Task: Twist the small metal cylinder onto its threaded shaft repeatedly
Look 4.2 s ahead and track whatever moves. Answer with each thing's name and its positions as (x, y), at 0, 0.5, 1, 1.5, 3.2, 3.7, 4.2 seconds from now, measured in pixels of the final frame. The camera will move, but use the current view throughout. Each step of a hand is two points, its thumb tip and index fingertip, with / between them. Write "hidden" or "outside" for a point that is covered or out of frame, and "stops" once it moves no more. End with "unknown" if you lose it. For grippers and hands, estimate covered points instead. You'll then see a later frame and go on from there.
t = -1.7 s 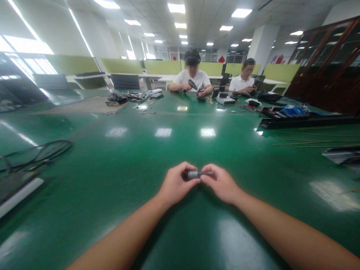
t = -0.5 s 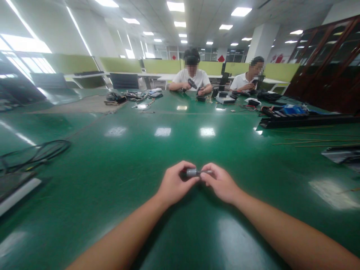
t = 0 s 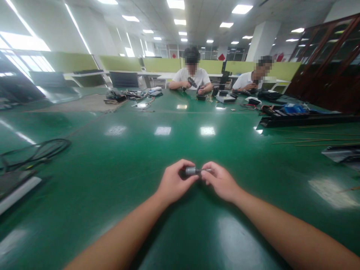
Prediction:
small metal cylinder with threaded shaft: (192, 171) (191, 170) (190, 170) (188, 168) hidden hidden outside
right hand: (202, 174)/(202, 173) (201, 173)/(202, 173) (203, 171)/(204, 171) (203, 170)/(205, 171) (203, 169)/(203, 172) (202, 170)/(203, 173) (197, 181)/(198, 179)

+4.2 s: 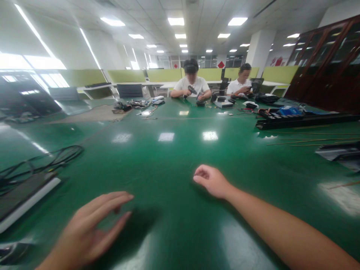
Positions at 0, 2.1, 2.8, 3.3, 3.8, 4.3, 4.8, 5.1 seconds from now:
small metal cylinder with threaded shaft: (12, 251) hidden (122, 179) (185, 178) (185, 180) (183, 177) (182, 168) (182, 168)
right hand: (195, 180)/(196, 178) (194, 188)/(194, 190) (194, 189)/(194, 190) (203, 182)/(197, 170) (202, 183)/(196, 173) (202, 185)/(195, 175) stops

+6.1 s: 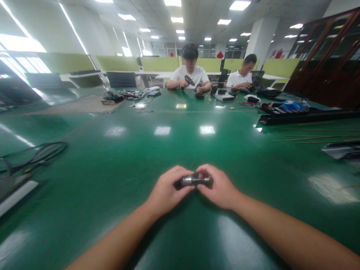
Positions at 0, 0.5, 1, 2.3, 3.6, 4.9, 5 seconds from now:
right hand: (201, 186)/(197, 175) (200, 186)/(196, 178) (199, 187)/(195, 179) (198, 187)/(196, 185) (198, 185)/(197, 184) (201, 180)/(200, 181) (202, 180)/(201, 180)

